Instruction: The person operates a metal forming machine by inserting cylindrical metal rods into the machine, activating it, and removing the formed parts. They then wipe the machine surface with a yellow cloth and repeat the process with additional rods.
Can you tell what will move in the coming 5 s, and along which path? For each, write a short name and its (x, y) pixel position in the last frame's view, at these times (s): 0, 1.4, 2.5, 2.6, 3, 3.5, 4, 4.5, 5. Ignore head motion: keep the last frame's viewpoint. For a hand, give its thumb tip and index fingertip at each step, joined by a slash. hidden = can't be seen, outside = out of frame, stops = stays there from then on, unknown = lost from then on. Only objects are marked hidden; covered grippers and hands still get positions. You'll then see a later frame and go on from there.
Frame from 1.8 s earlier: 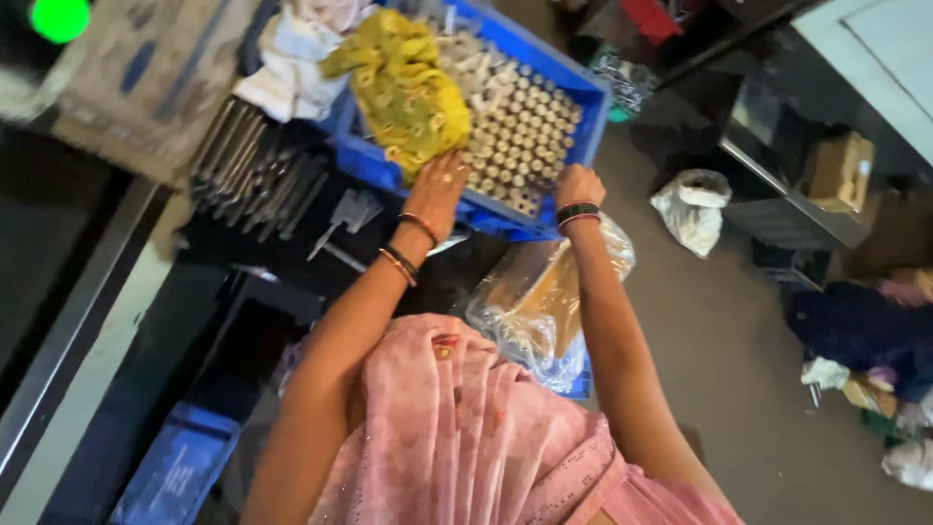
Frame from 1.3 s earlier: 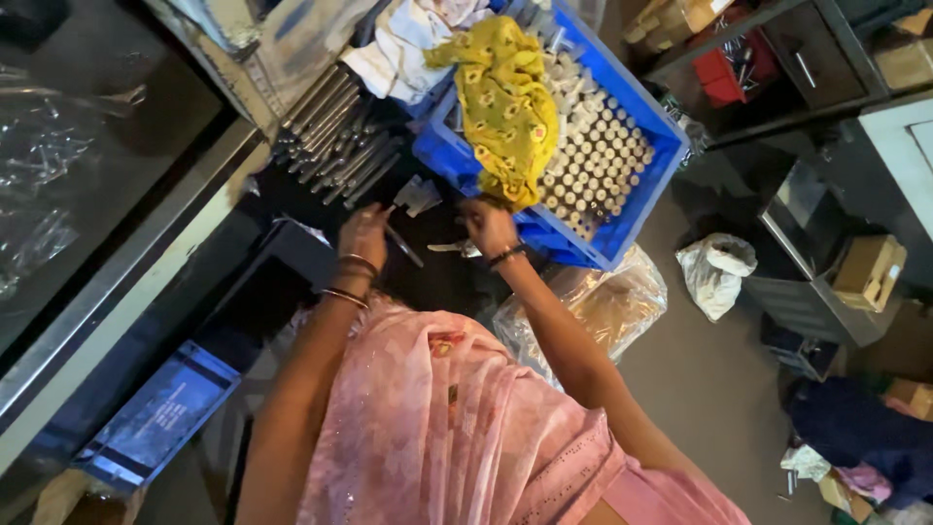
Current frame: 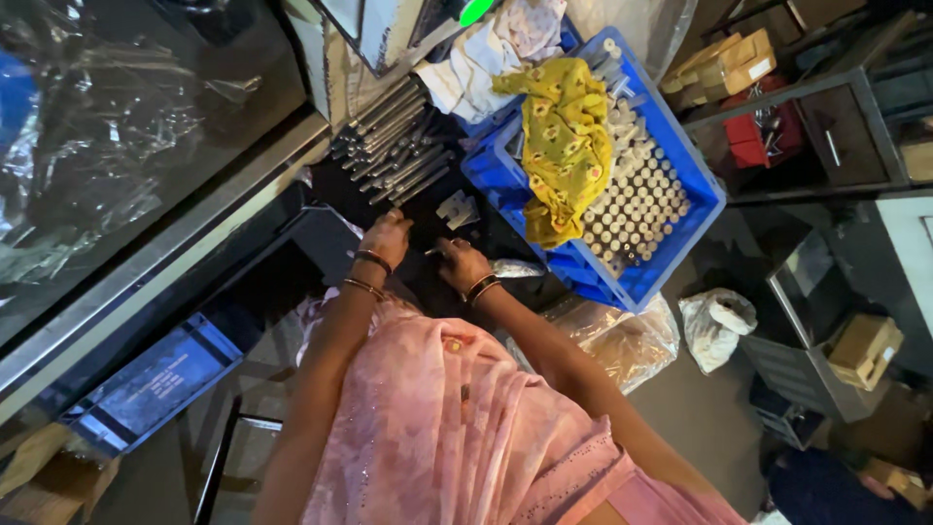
yellow patterned cloth: (563, 146) (563, 146) (567, 157) (558, 171) (571, 164) (572, 179) stops
metal T-handle wrench: (434, 255) (450, 270) stops
left hand: (414, 222)/(420, 210) (485, 207)/(483, 183) (592, 176)/(606, 157) (559, 190)/(575, 161) (414, 209)/(419, 182) (393, 264)/(393, 213) (392, 244)/(392, 206) (414, 245)/(417, 216) (395, 224)/(402, 195)
right hand: (434, 259)/(427, 228) (516, 210)/(520, 194) (611, 95)/(607, 95) (573, 119)/(587, 99) (535, 169)/(560, 140) (468, 258)/(466, 248) (471, 225)/(494, 183) (469, 231)/(474, 190) (465, 223)/(471, 194)

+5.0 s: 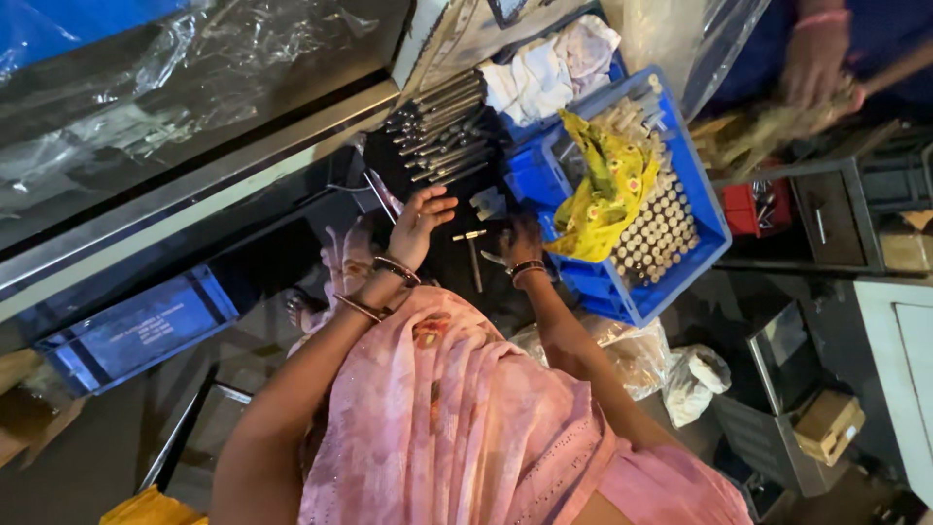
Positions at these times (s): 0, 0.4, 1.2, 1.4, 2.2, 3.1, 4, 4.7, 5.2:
yellow patterned cloth: (608, 194) (608, 194) (608, 194) (608, 194) (608, 194) (608, 194) (602, 166) (411, 174) (463, 160)
left hand: (440, 196)/(449, 173) (426, 185)/(437, 168) (386, 187)/(401, 167) (398, 182)/(414, 167) (415, 195)/(429, 178) (432, 188)/(444, 176) (408, 163)/(449, 156) (431, 134)/(455, 129) (444, 170)/(465, 159)
right hand: (495, 217)/(505, 190) (489, 212)/(488, 209) (471, 141)/(477, 101) (481, 145)/(478, 110) (489, 170)/(488, 171) (496, 199)/(495, 192) (591, 157)/(616, 139) (418, 168)/(419, 136) (500, 95)/(474, 89)

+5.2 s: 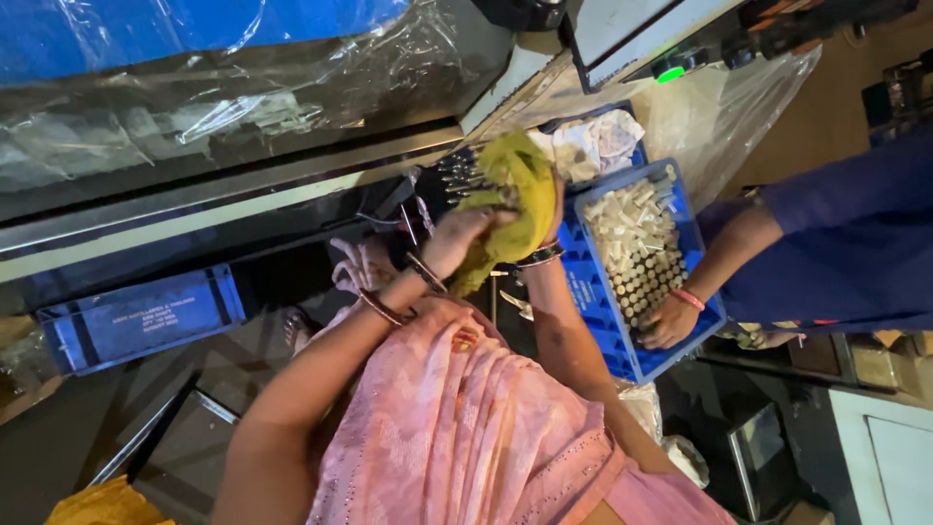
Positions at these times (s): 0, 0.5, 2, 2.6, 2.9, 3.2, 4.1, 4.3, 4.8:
yellow patterned cloth: (513, 201) (475, 187) (468, 209) (454, 209) (446, 196) (434, 190) (454, 177) (446, 188) (445, 194)
left hand: (495, 206)/(511, 203) (474, 172)/(450, 136) (496, 226)/(492, 200) (452, 177)/(466, 166) (438, 171)/(456, 164) (415, 171)/(444, 161) (447, 190)/(452, 187) (441, 187)/(449, 185) (431, 169)/(453, 160)
right hand: (552, 155)/(530, 147) (456, 195)/(445, 174) (465, 194)/(445, 173) (446, 190)/(455, 159) (433, 199)/(435, 163) (447, 196)/(441, 179) (422, 167)/(413, 159) (418, 182)/(417, 165) (438, 198)/(459, 153)

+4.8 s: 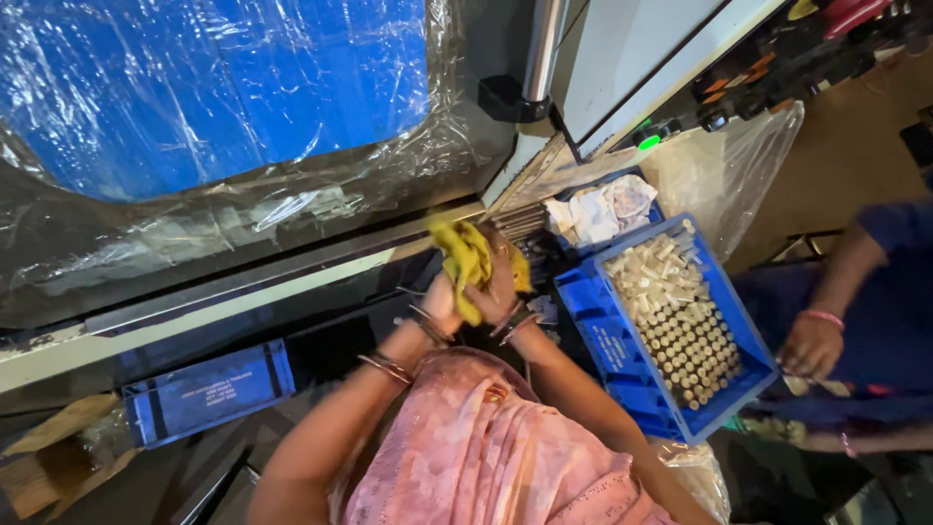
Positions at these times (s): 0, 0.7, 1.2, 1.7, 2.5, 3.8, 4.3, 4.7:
yellow patterned cloth: (472, 262) (493, 234) (452, 256) (424, 242) (459, 248) (494, 224) (464, 235) (441, 246)
left hand: (458, 242)/(477, 232) (459, 236)/(475, 221) (479, 245)/(485, 229) (438, 234)/(459, 221) (455, 229)/(463, 233) (422, 244)/(497, 257) (458, 232)/(449, 216) (449, 225)/(479, 222)
right hand: (465, 265)/(481, 226) (509, 224)/(489, 198) (449, 307)/(446, 257) (498, 278)/(488, 256) (454, 236)/(467, 221) (519, 212)/(494, 202) (432, 309)/(439, 260) (470, 293)/(479, 253)

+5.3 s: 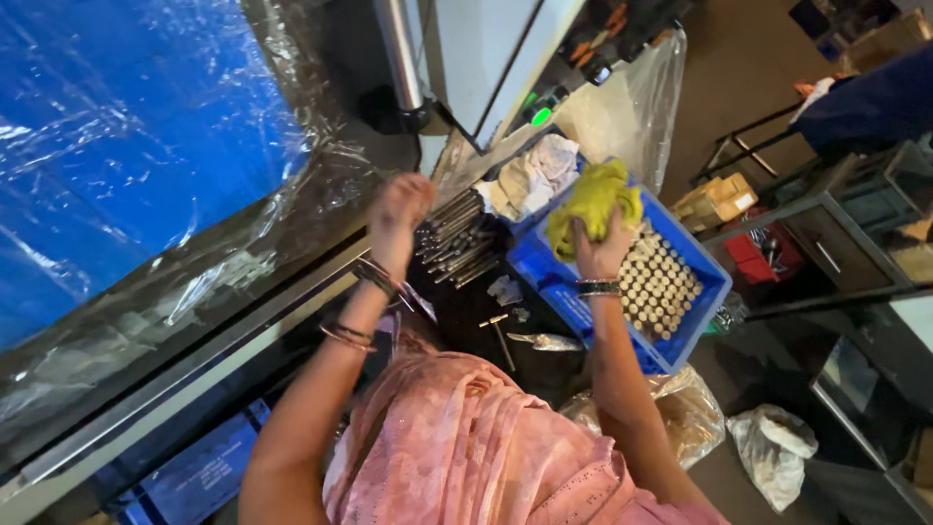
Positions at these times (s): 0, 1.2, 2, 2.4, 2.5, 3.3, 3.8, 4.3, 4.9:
yellow patterned cloth: (595, 207) (609, 238) stops
sliding machine door with blue window: (153, 175) (153, 175) (153, 175) (153, 175) (153, 175) (153, 175) (110, 141) (134, 160) (160, 160)
left hand: (418, 186)/(427, 184) (364, 194)/(372, 192) (395, 172)/(406, 178) (463, 213)/(459, 183) (453, 214)/(449, 184) (430, 120)/(378, 72) (420, 126)/(379, 74) (426, 116)/(384, 72) (411, 116)/(371, 94)
right hand: (569, 217)/(599, 198) (497, 247)/(493, 239) (502, 190)/(499, 179) (552, 154)/(532, 147) (552, 146)/(532, 140) (494, 205)/(492, 201) (468, 233)/(469, 226) (498, 271)/(497, 264) (522, 227)/(521, 223)

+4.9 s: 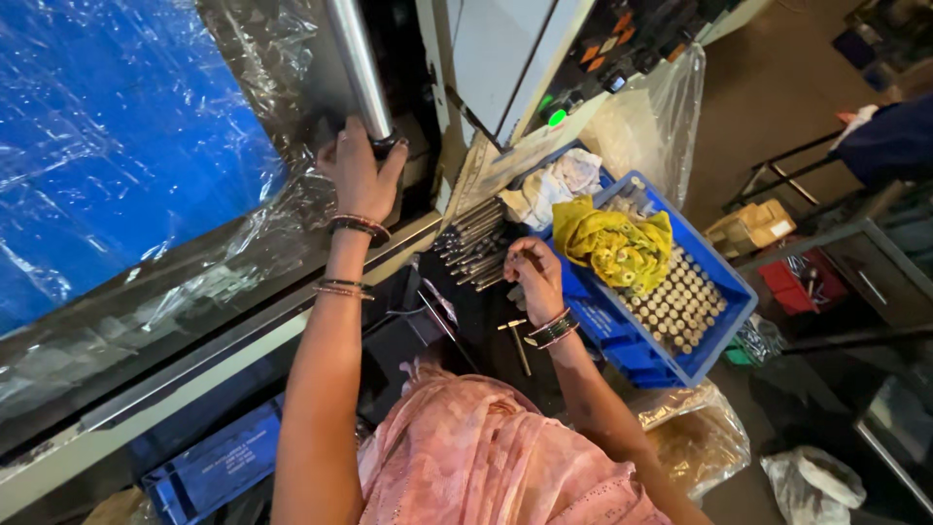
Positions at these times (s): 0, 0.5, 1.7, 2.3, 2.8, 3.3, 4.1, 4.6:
sliding machine door with blue window: (131, 182) (136, 168) (22, 213) outside stops
left hand: (403, 144)/(365, 123) (387, 148)/(351, 129) (6, 168)/outside (61, 36)/(57, 49) (69, 36)/(48, 31) (69, 37)/(50, 27) (101, 21)/(75, 17) (77, 31)/(53, 27)
right hand: (514, 255)/(513, 251) (541, 204)/(541, 198) (571, 98)/(570, 91) (555, 80)/(542, 83) stops

